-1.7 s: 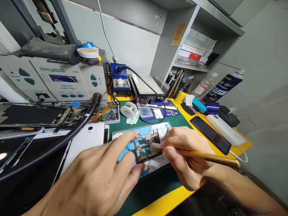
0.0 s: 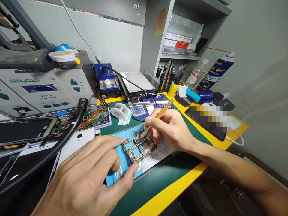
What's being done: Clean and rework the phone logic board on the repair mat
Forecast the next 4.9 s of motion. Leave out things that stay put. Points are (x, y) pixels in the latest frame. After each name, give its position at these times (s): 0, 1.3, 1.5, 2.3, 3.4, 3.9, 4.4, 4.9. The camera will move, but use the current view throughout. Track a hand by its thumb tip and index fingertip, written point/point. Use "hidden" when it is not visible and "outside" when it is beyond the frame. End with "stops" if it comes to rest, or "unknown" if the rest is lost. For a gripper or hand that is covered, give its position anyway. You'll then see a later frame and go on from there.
phone logic board: (140, 147) (140, 145) (140, 148) (139, 149) (136, 146) (135, 140) (136, 142) (132, 146)
gold-handled precision knife: (158, 118) (157, 116) (175, 124) (162, 124) (171, 108) (159, 115) (148, 112) (143, 116)
left hand: (128, 162)/(114, 177) (125, 161)/(112, 179) (128, 163)/(112, 182) (126, 163)/(112, 180) (125, 160)/(110, 176) (127, 160)/(116, 161) (125, 152)/(117, 121) (120, 156)/(121, 129)
right hand: (140, 123)/(150, 129) (145, 118)/(149, 125) (155, 129)/(158, 136) (144, 133)/(153, 135) (155, 105)/(150, 105) (144, 125)/(142, 114) (129, 125)/(127, 115) (129, 129)/(127, 119)

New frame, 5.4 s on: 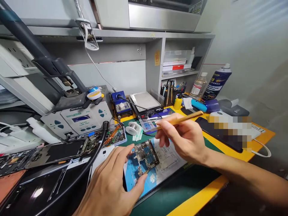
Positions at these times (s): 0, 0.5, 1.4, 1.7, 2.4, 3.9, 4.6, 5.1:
gold-handled precision knife: (178, 121) (167, 180) (170, 178) (168, 177) (170, 179) (177, 147) (177, 146) (174, 144)
right hand: (158, 123)/(157, 128) (157, 176)/(159, 187) (155, 173)/(155, 181) (154, 169)/(154, 179) (155, 175)/(155, 179) (156, 156)/(157, 159) (156, 156)/(157, 158) (156, 153)/(158, 157)

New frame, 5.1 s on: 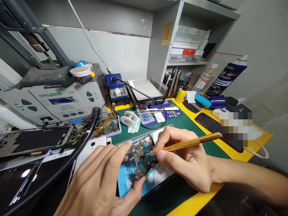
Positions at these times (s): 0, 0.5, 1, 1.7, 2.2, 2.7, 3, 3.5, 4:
gold-handled precision knife: (185, 144) (182, 141) (179, 140) (185, 146) (180, 141) (181, 142) (184, 137) (188, 150) (189, 152)
left hand: (134, 167)/(132, 145) (135, 167)/(131, 146) (135, 169)/(131, 147) (137, 170)/(132, 147) (136, 168)/(132, 147) (136, 168)/(133, 148) (134, 166)/(132, 147) (133, 163)/(126, 146) (135, 164)/(129, 143)
right hand: (160, 153)/(164, 160) (156, 153)/(162, 157) (155, 151)/(159, 153) (158, 156)/(162, 161) (154, 153)/(158, 156) (154, 158)/(159, 158) (157, 147)/(162, 151) (158, 154)/(160, 159) (156, 156)/(159, 160)

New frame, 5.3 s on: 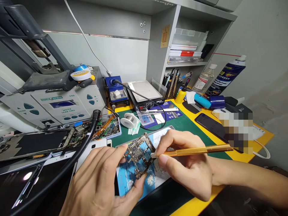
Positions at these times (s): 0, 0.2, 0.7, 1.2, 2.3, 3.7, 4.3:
gold-handled precision knife: (191, 151) (188, 149) (192, 160) (192, 162) (193, 158) (198, 160) (210, 170)
left hand: (136, 165)/(132, 146) (134, 165)/(132, 142) (135, 167)/(132, 150) (135, 169)/(132, 149) (132, 164)/(130, 151) (132, 162)/(129, 151) (133, 165)/(125, 148)
right hand: (161, 157)/(162, 163) (161, 158)/(161, 163) (161, 166)/(159, 170) (161, 166)/(158, 171) (163, 165)/(161, 170) (167, 164)/(166, 171) (168, 155)/(162, 156)

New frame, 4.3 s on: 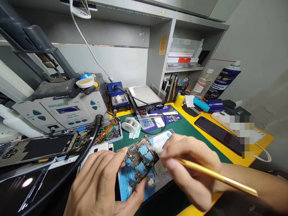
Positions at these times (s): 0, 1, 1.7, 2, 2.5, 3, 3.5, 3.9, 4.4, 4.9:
phone logic board: (142, 158) (143, 165) (136, 168) stops
gold-handled precision knife: (205, 171) (167, 136) (197, 205) (179, 200) (176, 194) stops
left hand: (134, 169)/(126, 152) (136, 171)/(138, 148) (134, 174)/(135, 153) (133, 171)/(136, 152) (132, 173)/(135, 154) (134, 173)/(136, 154) (132, 172)/(136, 153) (131, 172)/(135, 153) (133, 172)/(135, 154) (134, 172)/(135, 156)
right hand: (166, 158)/(160, 159) (146, 152)/(145, 143) (156, 194)/(162, 203) (153, 195)/(156, 198) (152, 187)/(153, 190) (152, 184)/(153, 186) (154, 182)/(154, 187) stops

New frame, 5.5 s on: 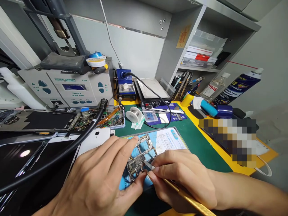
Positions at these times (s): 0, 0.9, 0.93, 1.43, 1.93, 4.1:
gold-handled precision knife: (179, 190) (178, 190) (178, 190) (179, 190) (180, 190) (198, 188)
right hand: (156, 175)/(154, 180) (156, 174)/(153, 176) (156, 174)/(153, 176) (156, 174)/(153, 177) (155, 174)/(154, 176) (155, 177)/(160, 174)

